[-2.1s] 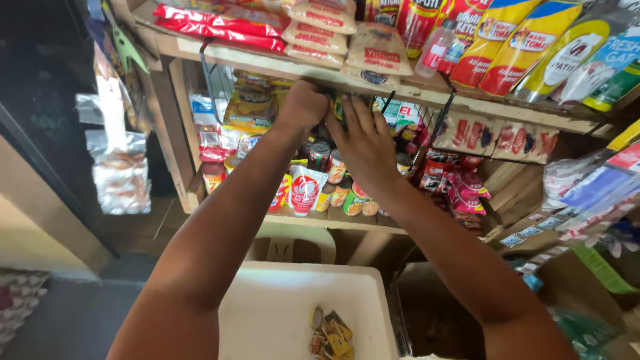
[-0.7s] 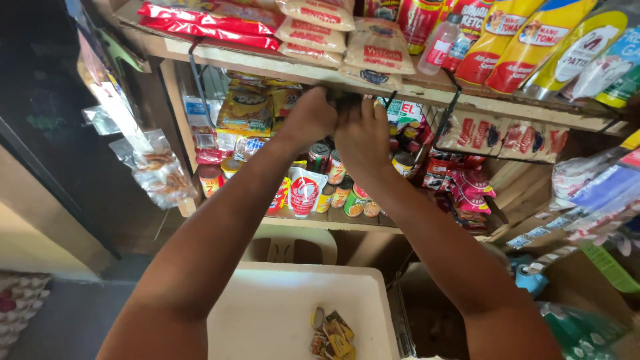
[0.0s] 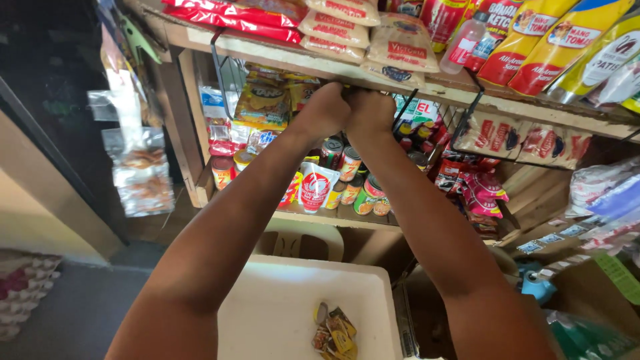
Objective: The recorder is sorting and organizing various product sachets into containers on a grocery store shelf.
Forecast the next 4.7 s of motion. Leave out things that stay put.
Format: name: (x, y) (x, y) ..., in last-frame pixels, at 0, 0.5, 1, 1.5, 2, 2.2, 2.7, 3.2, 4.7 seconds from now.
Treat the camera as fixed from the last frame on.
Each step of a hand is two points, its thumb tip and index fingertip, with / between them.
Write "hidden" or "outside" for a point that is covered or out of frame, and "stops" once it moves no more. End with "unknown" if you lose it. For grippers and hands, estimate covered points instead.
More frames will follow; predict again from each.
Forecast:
strip of yellow oyster sauce sachets: hidden hidden (288, 93) (290, 91) (267, 88) (269, 92) (298, 121) (429, 259) (350, 328)
left hand: (342, 103)/(346, 99) (301, 120)/(305, 93) (285, 142)/(288, 113) (284, 135)/(285, 110) (283, 136)/(283, 113) (279, 141)/(286, 115) (282, 168)/(272, 152) (279, 174)/(279, 148) (338, 321)/(341, 326)
right hand: (350, 106)/(351, 107) (327, 121)/(317, 103) (301, 85)/(303, 77) (302, 81)/(296, 72) (302, 103)/(302, 90) (316, 100)/(315, 88) (356, 108)/(348, 101) (407, 194)/(394, 173) outside/(379, 337)

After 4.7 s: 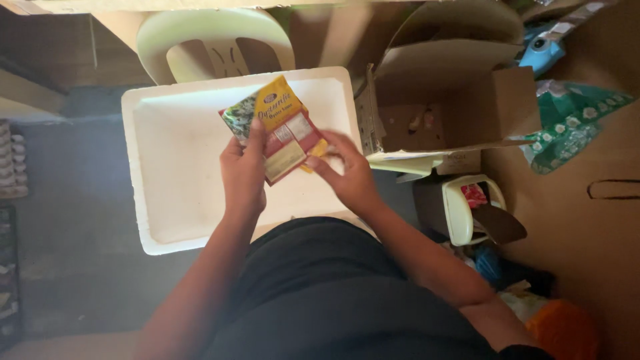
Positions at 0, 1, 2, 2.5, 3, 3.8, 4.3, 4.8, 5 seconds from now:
strip of yellow oyster sauce sachets: (275, 128) (274, 143) (280, 162) (294, 198) (304, 214) (296, 226) (292, 229) (266, 227) (257, 196)
yellow oyster sauce sachet: hidden hidden hidden hidden hidden hidden hidden (332, 176) (335, 149)
left hand: (254, 123)/(268, 127) (248, 137)/(253, 130) (248, 159)/(266, 145) (265, 177)/(254, 194) (302, 188)/(298, 185) (304, 234)/(301, 188) (303, 224)/(294, 213) (274, 210)/(275, 201) (254, 180)/(259, 174)
right hand: (310, 160)/(316, 132) (333, 150)/(326, 156) (303, 172)/(301, 168) (309, 196)/(305, 188) (327, 206)/(322, 197) (316, 218)/(306, 187) (311, 218)/(302, 203) (322, 181)/(322, 170) (331, 143)/(336, 139)

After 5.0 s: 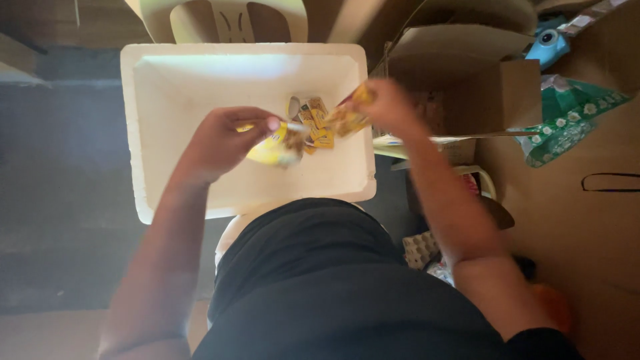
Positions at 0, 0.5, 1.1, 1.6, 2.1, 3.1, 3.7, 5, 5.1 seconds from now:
strip of yellow oyster sauce sachets: (276, 145) (288, 154) (318, 150) (312, 174) (301, 181) (291, 178) (270, 139) (295, 165) (297, 173)
yellow oyster sauce sachet: hidden hidden hidden hidden hidden (342, 154) (320, 137) hidden hidden
left hand: (276, 125)/(279, 123) (291, 134)/(288, 130) (307, 128)/(309, 117) (306, 141)/(311, 139) (309, 195)/(306, 152) (302, 169)/(303, 162) (263, 127)/(266, 130) (303, 141)/(301, 141) (305, 145)/(304, 146)
right hand: (346, 105)/(351, 103) (321, 122)/(313, 113) (343, 131)/(352, 76) (324, 147)/(328, 138) (323, 184)/(324, 168) (332, 165)/(324, 162) (323, 138)/(322, 133) (314, 143)/(313, 83) (308, 161)/(298, 118)

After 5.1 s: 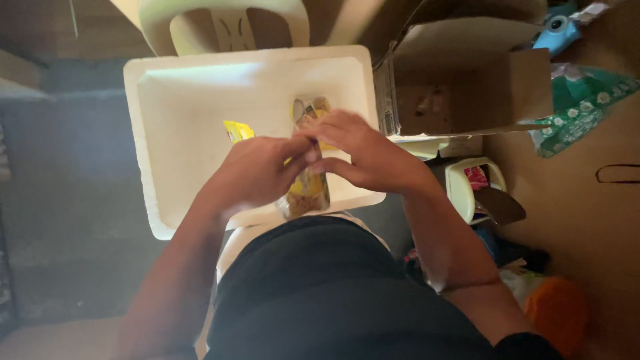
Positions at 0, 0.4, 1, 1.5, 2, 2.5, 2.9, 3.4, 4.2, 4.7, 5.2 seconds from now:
strip of yellow oyster sauce sachets: (303, 188) (301, 192) (285, 188) (284, 192) (282, 194) (273, 187) (249, 142) (271, 164) (305, 148) (303, 172) (300, 175)
yellow and green oyster sauce sachet: hidden hidden hidden hidden hidden (330, 160) (331, 122) (318, 150) (312, 137) (303, 121) (303, 121)
left hand: (310, 159)/(309, 158) (302, 161)/(311, 156) (303, 187)/(285, 175) (304, 190)/(285, 178) (300, 189)/(278, 182) (287, 168)/(282, 165) (249, 115)/(250, 115) (271, 184)/(263, 171) (283, 151)/(281, 148) (289, 151)/(296, 143) (297, 148)/(298, 148)
right hand: (313, 175)/(301, 134) (318, 172)/(322, 158) (314, 180)/(318, 168) (312, 180)/(318, 171) (310, 181)/(310, 163) (321, 172)/(320, 158) (324, 128)/(332, 121) (320, 154)/(322, 149) (317, 144)/(315, 129) (305, 161)/(304, 143) (308, 155)/(313, 148)

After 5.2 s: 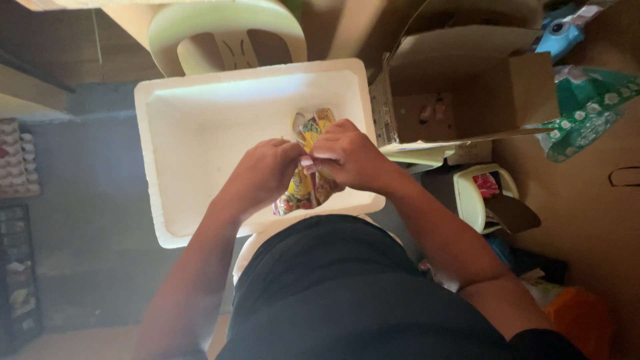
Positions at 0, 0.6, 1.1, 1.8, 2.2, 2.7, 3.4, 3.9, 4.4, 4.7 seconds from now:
strip of yellow oyster sauce sachets: (304, 186) (296, 201) (287, 194) (274, 205) (260, 173) (273, 165) (297, 142) (303, 191) (289, 185) (279, 172)
yellow oyster sauce sachet: hidden hidden hidden (321, 184) (337, 143) (324, 124) hidden hidden hidden hidden
left hand: (300, 161)/(302, 161) (305, 208)/(308, 174) (300, 190)/(296, 181) (290, 200)/(290, 191) (256, 150)/(255, 148) (271, 157)/(269, 156) (290, 151)/(290, 142) (285, 174)/(297, 174) (296, 184)/(296, 163) (291, 181)/(283, 161)
right hand: (311, 168)/(315, 161) (307, 184)/(308, 171) (307, 190)/(316, 173) (315, 199)/(312, 179) (334, 142)/(334, 134) (316, 166)/(312, 145) (318, 145)/(356, 76) (308, 181)/(316, 165) (315, 189)/(304, 156) (305, 168)/(309, 152)

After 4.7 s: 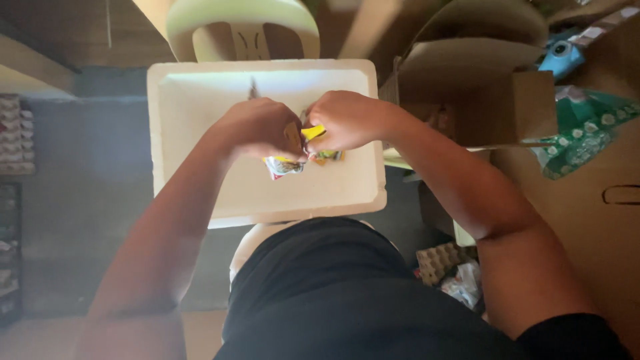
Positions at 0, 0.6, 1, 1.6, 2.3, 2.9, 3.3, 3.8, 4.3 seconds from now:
strip of yellow oyster sauce sachets: (288, 155) (286, 144) (287, 140) (280, 127) (316, 96) (316, 142) (304, 149) (292, 149) (285, 146)
yellow oyster sauce sachet: hidden hidden (323, 115) (332, 131) hidden hidden hidden hidden hidden
left hand: (300, 164)/(293, 145) (298, 127)/(289, 131) (302, 123)/(302, 124) (272, 106)/(274, 106) (295, 104)/(302, 99) (308, 125)/(312, 129) (306, 135)/(314, 118) (308, 148)/(298, 135) (304, 139)/(287, 125)
right hand: (315, 153)/(318, 138) (314, 135)/(318, 118) (325, 123)/(318, 118) (331, 128)/(334, 121) (339, 94)/(341, 73) (324, 129)/(328, 120) (325, 141)/(325, 124) (317, 145)/(324, 141) (313, 142)/(308, 133)

